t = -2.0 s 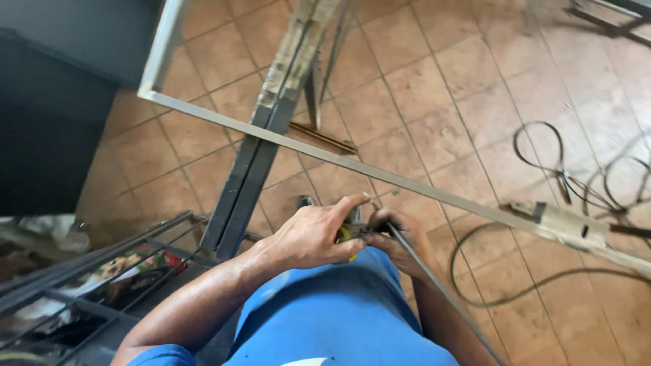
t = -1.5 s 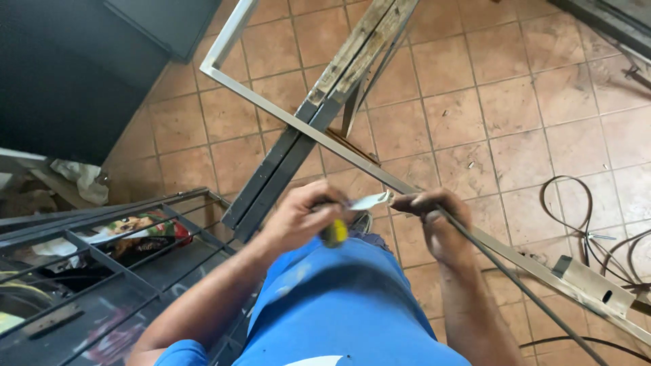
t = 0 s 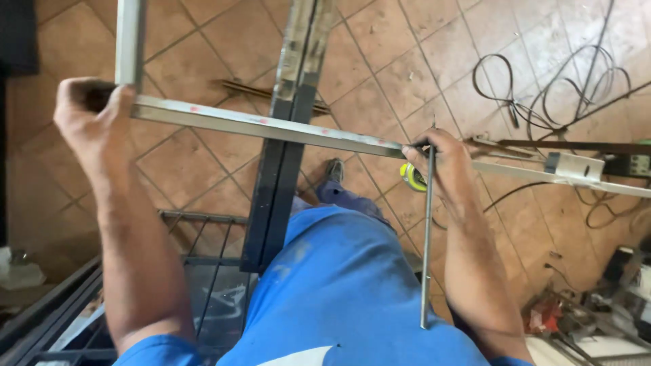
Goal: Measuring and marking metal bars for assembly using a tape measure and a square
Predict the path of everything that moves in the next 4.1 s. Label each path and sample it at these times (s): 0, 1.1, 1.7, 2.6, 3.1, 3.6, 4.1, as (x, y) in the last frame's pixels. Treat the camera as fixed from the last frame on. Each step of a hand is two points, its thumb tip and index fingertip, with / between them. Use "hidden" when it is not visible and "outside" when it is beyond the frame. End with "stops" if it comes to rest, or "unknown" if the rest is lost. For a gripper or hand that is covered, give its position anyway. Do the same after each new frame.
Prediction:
yellow tape measure: (413, 176) (553, 199) (587, 204) (591, 205) (631, 216) (611, 214) (631, 238)
long pointed metal scribing rod: (427, 232) (530, 235) (545, 226) (554, 223) (613, 260) (591, 264) (618, 284)
left hand: (125, 87)/(107, 86) (465, 191)/(467, 187) (537, 174)/(535, 162) (529, 166)/(518, 160) (547, 177)/(535, 177) (514, 171)/(493, 171) (557, 198)/(543, 199)
right hand: (406, 149)/(413, 152) (548, 176)/(560, 172) (569, 183)/(584, 179) (582, 185)/(595, 181) (599, 201)/(608, 189) (577, 192)/(581, 190) (599, 220)/(602, 212)

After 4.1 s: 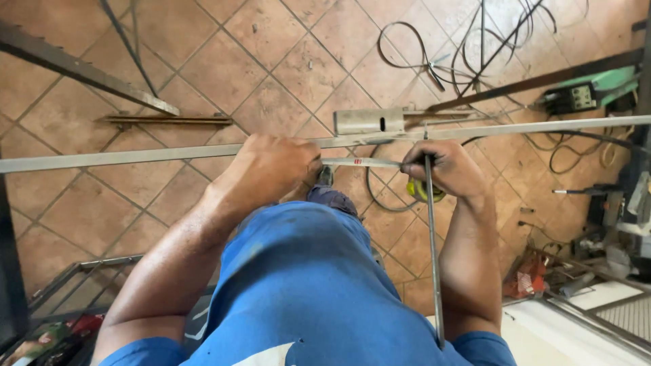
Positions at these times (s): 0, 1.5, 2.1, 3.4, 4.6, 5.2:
yellow tape measure: (422, 189) (442, 145) (508, 142) (508, 142) (527, 132) (518, 133)
long pointed metal scribing rod: (433, 244) (415, 184) (485, 174) (480, 176) (478, 175) (463, 171)
left hand: (316, 163)/(308, 167) (328, 128)/(326, 130) (403, 117)/(396, 107) (404, 127)/(395, 121) (464, 118)/(450, 113) (440, 131)/(431, 124)
right hand: (404, 175)/(404, 165) (414, 132)/(419, 127) (482, 125)/(484, 119) (480, 134)/(483, 124) (494, 122)/(481, 119) (487, 123)/(478, 120)

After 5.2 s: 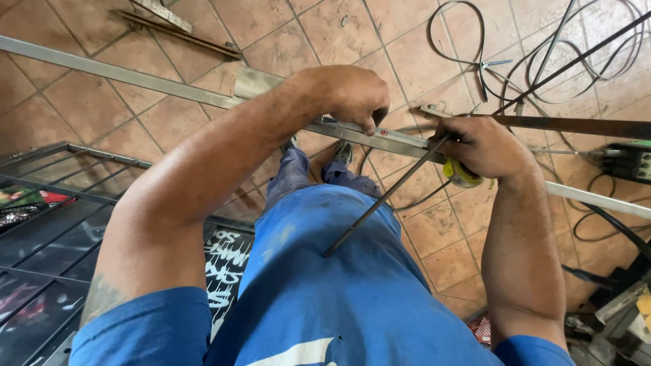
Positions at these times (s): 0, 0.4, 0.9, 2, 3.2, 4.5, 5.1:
yellow tape measure: (463, 173) (463, 172) (461, 172) (387, 167) (371, 170) (370, 167) (442, 194)
long pointed metal scribing rod: (390, 193) (388, 191) (388, 192) hidden (488, 227) (503, 224) (503, 291)
left hand: (369, 135)/(366, 123) (369, 133)/(368, 123) (375, 135)/(364, 120) (381, 140)/(380, 130) (369, 128)/(375, 136) (378, 140)/(379, 132) (509, 164)/(495, 168)
right hand: (438, 148)/(431, 140) (436, 146)/(431, 140) (435, 147)/(420, 131) (466, 103)/(442, 100) (362, 146)/(374, 145) (461, 160)/(438, 146) (457, 182)/(470, 165)

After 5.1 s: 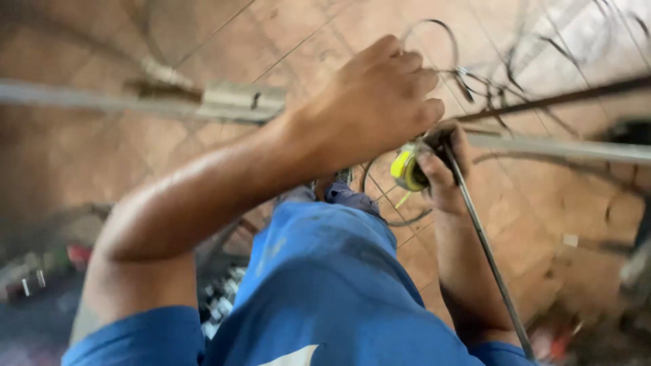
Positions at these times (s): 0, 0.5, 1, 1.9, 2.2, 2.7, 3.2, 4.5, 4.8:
yellow tape measure: (409, 168) (515, 235) outside outside stops
long pointed metal scribing rod: (484, 244) (517, 329) outside outside (577, 263) (404, 236) (378, 217) (382, 192) (379, 215)
try square with yellow blade: hidden outside outside (512, 202) (360, 207) (280, 99) (284, 92) stops
left hand: (427, 109)/(416, 116) (539, 230)/(535, 216) outside (498, 235)/(488, 202) (360, 268)/(353, 218) (273, 158)/(272, 153) (280, 154)/(277, 136) stops
right hand: (413, 150)/(423, 134) (563, 235)/(566, 225) outside outside/(617, 280) (486, 227)/(470, 216) (318, 157)/(338, 149) (309, 145)/(316, 146) (299, 162)/(309, 177) (304, 146)/(323, 149)

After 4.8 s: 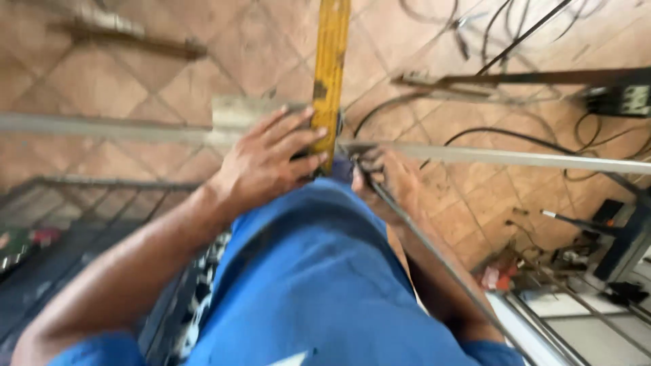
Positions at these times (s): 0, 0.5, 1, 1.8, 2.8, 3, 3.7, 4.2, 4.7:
long pointed metal scribing rod: (439, 259) (419, 262) (427, 268) (439, 275) (458, 318) (456, 323) outside outside outside
try square with yellow blade: (328, 91) (327, 94) (328, 92) (326, 94) (263, 105) (245, 83) outside outside outside
left hand: (321, 172)/(323, 159) (324, 177)/(323, 158) (323, 179)/(323, 159) (321, 177)/(324, 158) (221, 132)/(205, 130) (216, 126)/(207, 109) outside outside/(642, 273) outside
right hand: (348, 168)/(366, 168) (349, 172)/(361, 175) (348, 173)/(363, 173) (358, 172)/(368, 171) (383, 214)/(388, 211) (388, 223)/(395, 218) (578, 301)/(570, 292) (610, 298)/(601, 289) (630, 296)/(613, 286)

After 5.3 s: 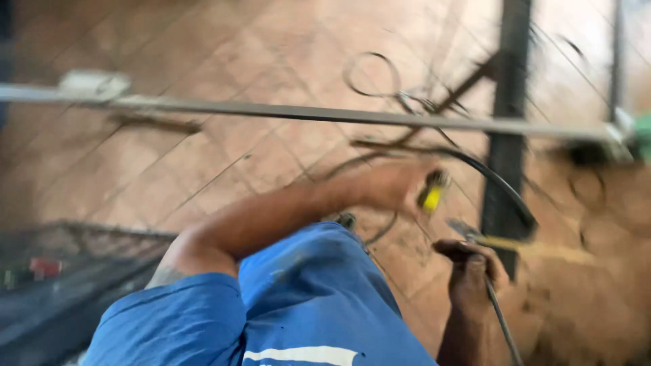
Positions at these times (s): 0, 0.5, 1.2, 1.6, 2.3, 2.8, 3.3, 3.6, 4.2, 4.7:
yellow tape measure: (432, 193) (281, 186) (219, 177) (247, 128) (267, 118) (289, 121) (345, 128) (378, 139) (387, 143) (383, 139)
long pointed metal scribing rod: (496, 308) (327, 212) (268, 181) (300, 158) (294, 149) (309, 163) (345, 164) (360, 160) stops
left hand: (428, 224)/(442, 179) (274, 206)/(276, 167) (177, 168)/(194, 147) (128, 105)/(137, 111) (145, 98)/(147, 98) (145, 96)/(147, 97) (145, 105)/(149, 108) (149, 117)/(152, 119) stops
right hand: (478, 259)/(465, 247) (290, 203)/(301, 174) (242, 176)/(255, 167) (273, 124)/(285, 123) (280, 107)/(286, 107) (305, 113)/(311, 108) (358, 117)/(368, 113) (375, 118)/(385, 118) (377, 118)/(393, 103) (375, 117)/(392, 119)

